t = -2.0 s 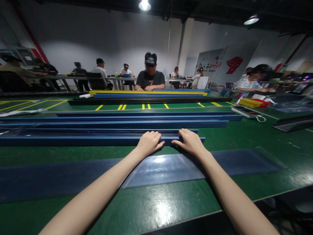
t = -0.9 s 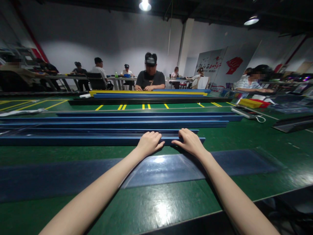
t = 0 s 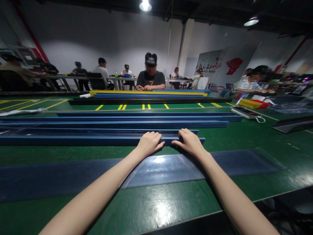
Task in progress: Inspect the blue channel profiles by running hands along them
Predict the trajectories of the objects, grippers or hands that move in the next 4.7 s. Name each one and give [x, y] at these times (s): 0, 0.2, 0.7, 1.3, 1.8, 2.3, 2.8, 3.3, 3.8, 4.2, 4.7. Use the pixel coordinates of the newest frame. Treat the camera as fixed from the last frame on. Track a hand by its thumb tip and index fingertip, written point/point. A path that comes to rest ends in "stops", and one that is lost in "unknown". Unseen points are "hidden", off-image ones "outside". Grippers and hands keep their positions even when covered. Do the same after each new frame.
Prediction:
long blue channel profile: [93, 138] [93, 138] [92, 138] [92, 138] [100, 138] [102, 138] [102, 137] [109, 138] stops
right hand: [172, 141]/[179, 140] [172, 141]/[179, 139] [171, 142]/[176, 140] [174, 141]/[177, 141] [184, 140]/[188, 141] [175, 140]/[179, 139] [174, 140]/[178, 140] [183, 139]/[187, 141] [180, 140]/[183, 139] [176, 142]/[177, 139] [176, 142]/[176, 139]

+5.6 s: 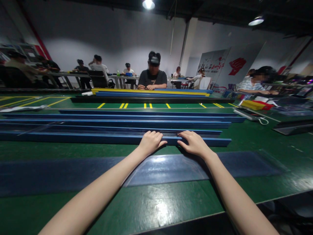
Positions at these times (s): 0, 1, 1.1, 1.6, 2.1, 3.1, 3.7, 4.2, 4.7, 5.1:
long blue channel profile: [112, 136] [113, 136] [113, 136] [113, 136] [114, 136] [113, 136] [114, 136] [113, 136] [117, 136] [120, 136]
right hand: [179, 142]/[177, 137] [178, 141]/[179, 139] [179, 141]/[180, 140] [179, 141]/[180, 140] [173, 142]/[172, 138] [175, 140]/[178, 139] [174, 140]/[177, 140] [175, 139]/[179, 140] [182, 138]/[186, 140] [188, 138]/[192, 141]

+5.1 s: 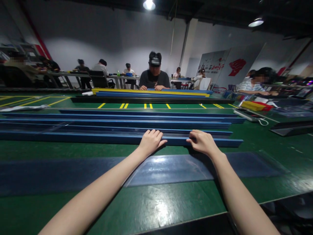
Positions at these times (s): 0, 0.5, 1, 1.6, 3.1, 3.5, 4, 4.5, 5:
long blue channel profile: [120, 136] [121, 136] [121, 136] [127, 136] stops
right hand: [188, 139]/[192, 141] [178, 140]/[182, 140] [176, 139]/[180, 140] [186, 139]/[190, 141] [178, 141]/[183, 141] [178, 141]/[183, 142] [178, 141]/[183, 141] [178, 141]/[182, 141] [178, 141]/[179, 140]

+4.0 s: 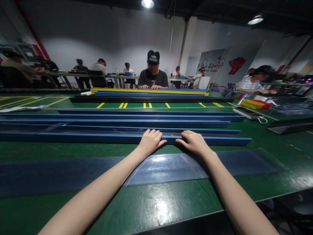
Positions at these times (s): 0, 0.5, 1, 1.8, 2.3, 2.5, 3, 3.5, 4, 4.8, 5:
right hand: [177, 140]/[182, 140] [177, 140]/[181, 140] [177, 140]/[179, 139] [177, 140]/[177, 138] [177, 140]/[176, 137] [177, 140]/[176, 137] [176, 140]/[176, 137] [176, 140]/[180, 140] stops

